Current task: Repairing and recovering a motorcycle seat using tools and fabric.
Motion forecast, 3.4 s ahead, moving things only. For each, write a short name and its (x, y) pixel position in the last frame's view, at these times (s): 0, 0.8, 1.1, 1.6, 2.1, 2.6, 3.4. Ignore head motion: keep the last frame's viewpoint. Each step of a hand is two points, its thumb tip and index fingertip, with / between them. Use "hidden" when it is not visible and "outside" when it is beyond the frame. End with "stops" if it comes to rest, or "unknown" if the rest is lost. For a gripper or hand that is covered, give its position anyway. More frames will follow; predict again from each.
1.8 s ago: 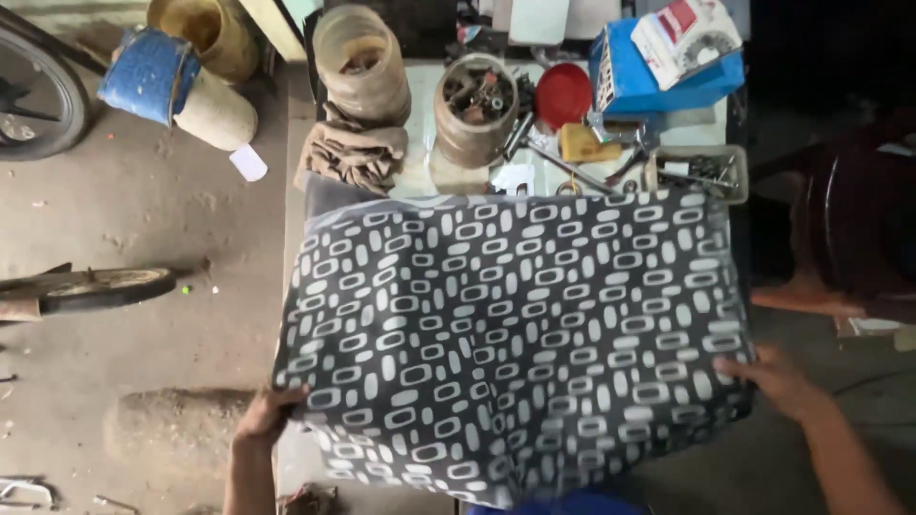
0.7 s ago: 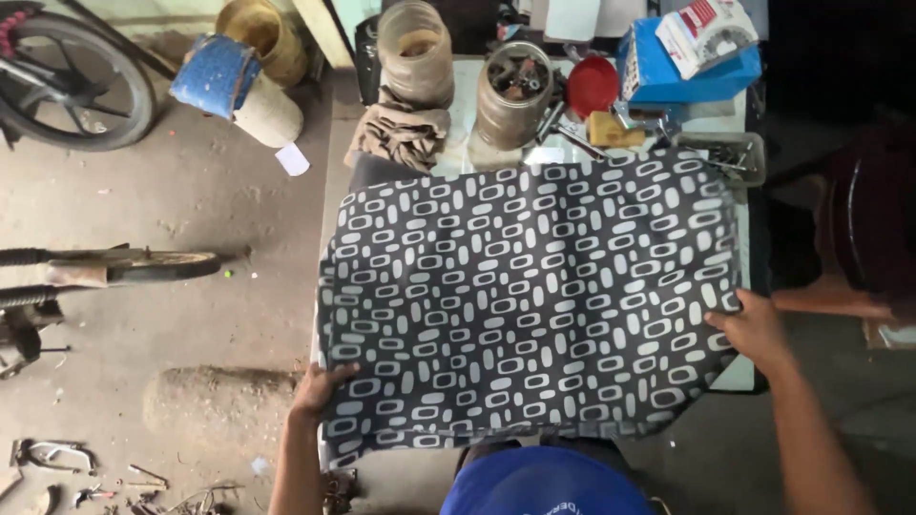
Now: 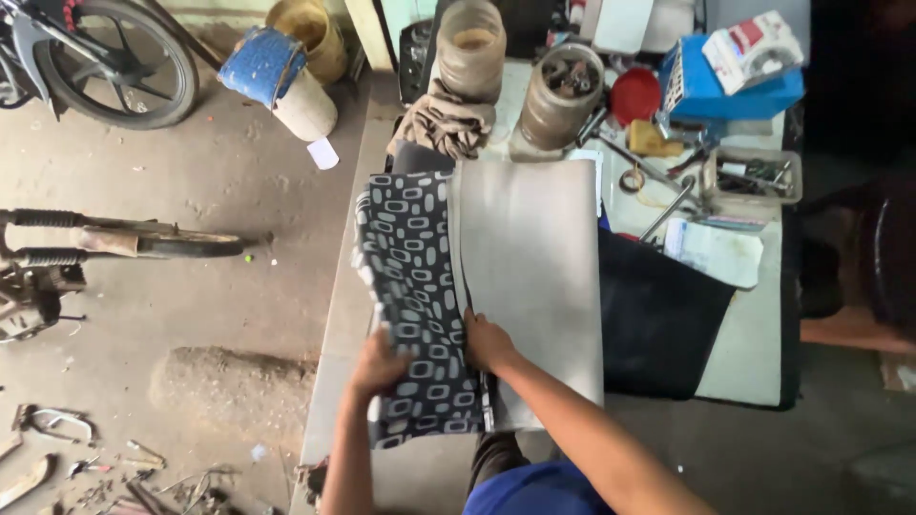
black and white patterned fabric sheet: (487, 298) (504, 286) (501, 302) (693, 259) outside outside outside
black vinyl sheet with grey dotted backing: (658, 318) (658, 318) (658, 318) (658, 318) (658, 318) (658, 318) (574, 252)
left hand: (414, 349)/(406, 334) (483, 334)/(447, 315) (479, 345)/(459, 338) (616, 358)/(614, 343) (891, 1)/(837, 13) (746, 184)/(723, 184) (510, 263)/(482, 256)
right hand: (475, 346)/(474, 312) (546, 329)/(563, 330) (538, 326)/(560, 326) (726, 351)/(729, 343) outside outside (751, 344)/(784, 354)

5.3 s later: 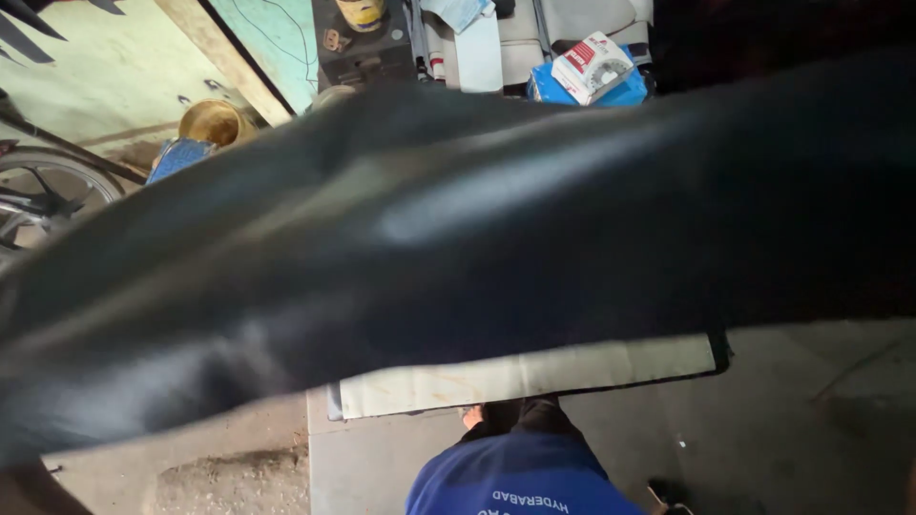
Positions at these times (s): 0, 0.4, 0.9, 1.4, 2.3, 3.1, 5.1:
black vinyl sheet with grey dotted backing: (458, 236) (498, 305) (545, 304) (501, 302) (519, 344) (861, 239) outside
left hand: (50, 335)/(63, 334) (321, 372)/(315, 369) (459, 371)/(459, 366) (489, 372)/(501, 367) (486, 362)/(480, 348) (756, 318)/(737, 296) outside

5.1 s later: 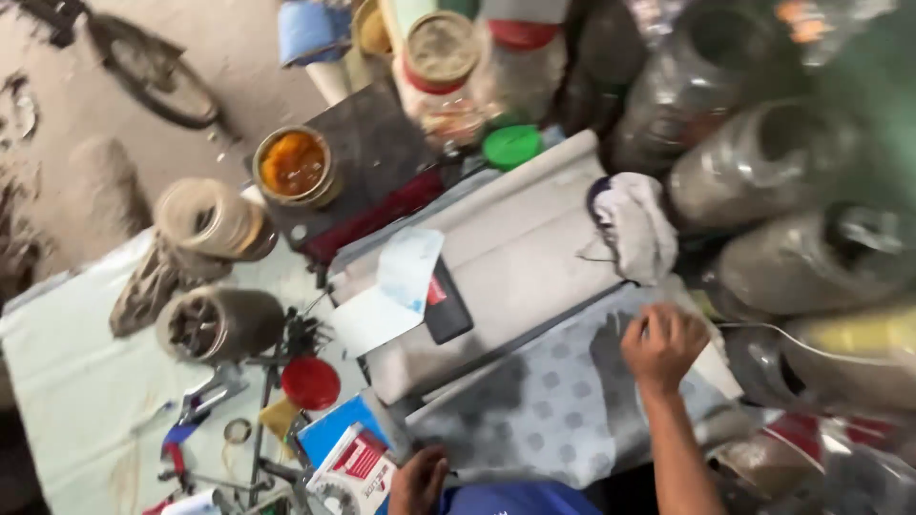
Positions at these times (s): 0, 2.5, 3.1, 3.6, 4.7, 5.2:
black vinyl sheet with grey dotted backing: (565, 401) (317, 209) stops
blue cardboard box: (341, 436) (341, 436) (341, 436) (284, 302) (459, 232) (454, 236)
white and red parts box: (352, 475) (352, 475) (352, 475) (284, 303) (467, 208) (447, 217)
black case with red label: (444, 303) (444, 303) (444, 303) (444, 303) (444, 303) (404, 119)
left hand: (443, 477)/(436, 463) (245, 402)/(249, 403) (274, 317)/(264, 317) (266, 309)/(267, 302) (448, 217)/(432, 187) (364, 188)/(354, 178)
right hand: (647, 307)/(645, 307) (385, 28)/(393, 7) (391, 242)/(401, 210) (290, 274)/(287, 282) (488, 220)/(519, 212) (389, 144)/(424, 96)

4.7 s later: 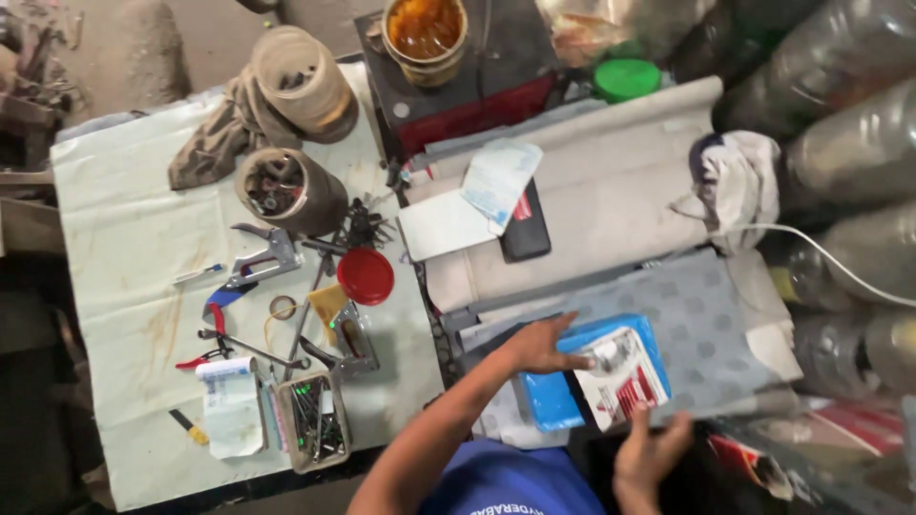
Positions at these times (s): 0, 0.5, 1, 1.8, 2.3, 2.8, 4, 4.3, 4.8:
blue cardboard box: (587, 375) (543, 298) stops
white and red parts box: (618, 376) (548, 289) stops
black case with red label: (524, 222) (568, 221) (478, 344) (422, 275) stops
red jar lid: (365, 276) (365, 276) (370, 261) (520, 385) outside hidden hidden hidden hidden
small open white notebook: (472, 205) (472, 205) (472, 205) (472, 205) (472, 205) (472, 205) (696, 198) (706, 191) (593, 151)
bunch of dark keys: (361, 225) (361, 225) (361, 225) (361, 225) (361, 225) (361, 225) (361, 225) (492, 176) (544, 214)
left hand: (588, 371)/(571, 310) (496, 291)/(485, 271) (390, 299)/(378, 286) (528, 441)/(523, 431) (550, 478)/(545, 447) (600, 377)/(578, 347) (551, 229)/(539, 217) (508, 192)/(485, 161) (550, 229)/(534, 204)
right hand: (640, 402)/(678, 398) (537, 241)/(598, 198) (476, 370)/(497, 333) (541, 420)/(535, 358) outside (761, 269)/(741, 273) (639, 217)/(689, 192) (634, 225)/(678, 196) (569, 202)/(544, 196)

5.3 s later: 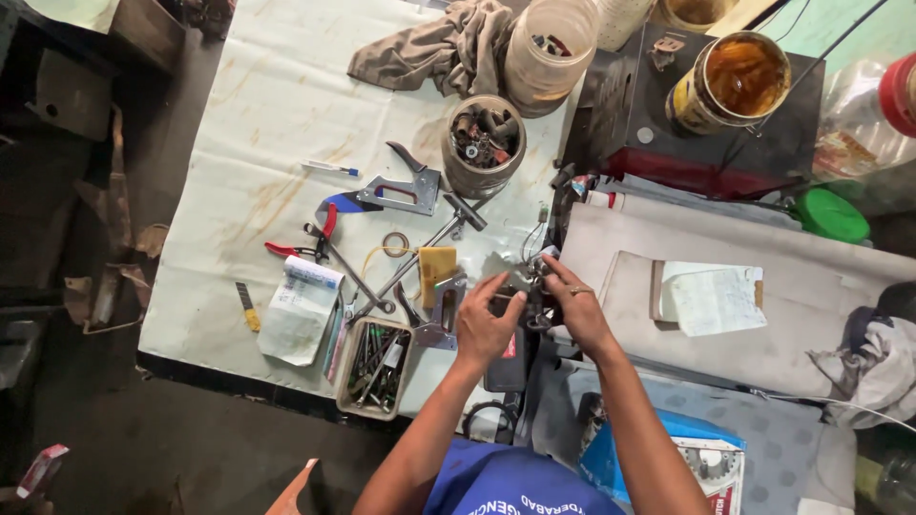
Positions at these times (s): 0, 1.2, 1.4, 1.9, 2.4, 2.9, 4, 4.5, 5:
bunch of dark keys: (532, 290) (551, 198) stops
small tape roll: (395, 245) (395, 245) (395, 245) (395, 245) (395, 245) (395, 245) (408, 320) hidden hidden
left hand: (521, 296)/(504, 272) (429, 320)/(431, 317) (419, 319)/(421, 317) (448, 342)/(442, 336) (416, 384)/(409, 375) (384, 366)/(378, 358) (431, 343)/(408, 308) (427, 428)/(413, 409) (392, 428)/(385, 418)
right hand: (556, 276)/(541, 258) (604, 222)/(627, 211) (599, 250)/(605, 244) (576, 268)/(579, 267) (443, 224)/(459, 228) (432, 231)/(434, 226) (441, 316)/(434, 298) (801, 261)/(809, 255) (729, 292)/(757, 267)

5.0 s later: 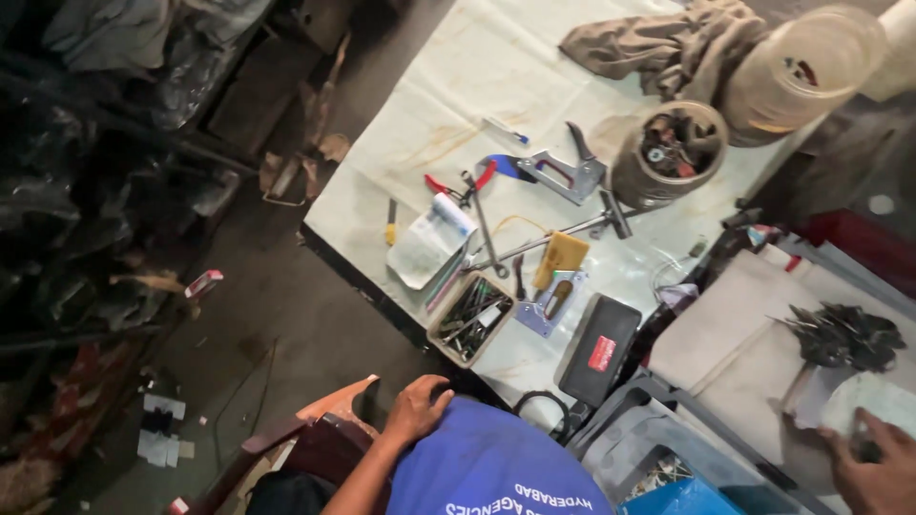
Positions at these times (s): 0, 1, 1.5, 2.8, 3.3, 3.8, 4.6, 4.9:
paper receipt pad: (431, 242) (424, 301) (425, 291) (432, 360) stops
red-handled pliers: (465, 186) (465, 186) (465, 186) (448, 169) (457, 182) (436, 138) (390, 160) (390, 160)
steel ring spanner: (484, 225) (484, 225) (484, 225) (457, 205) (468, 241) (465, 192) (403, 198) (403, 198)
cutter blade with yellow grip: (391, 222) (391, 222) hidden (425, 192) (385, 221) stops
silver staple gun with black handle: (565, 170) (565, 170) (565, 170) (565, 170) (565, 170) (565, 170) (461, 103) (475, 154)
white pen with blue cap: (505, 130) (505, 130) (505, 130) (505, 130) (505, 130) (505, 130) (505, 130) (426, 90)
left hand: (450, 392)/(445, 380) (448, 325)/(447, 307) (436, 282)/(449, 273) (430, 216)/(430, 204) (437, 243)/(444, 232) (441, 184)/(428, 171) (397, 258)/(394, 251) (446, 235)/(445, 211)
right hand: (825, 432)/(868, 421) (589, 356)/(602, 349) (466, 302)/(469, 282) (454, 250)/(472, 231) (470, 284)/(477, 289) (455, 226)/(452, 234) (499, 230)/(509, 221) (496, 271)/(506, 259)

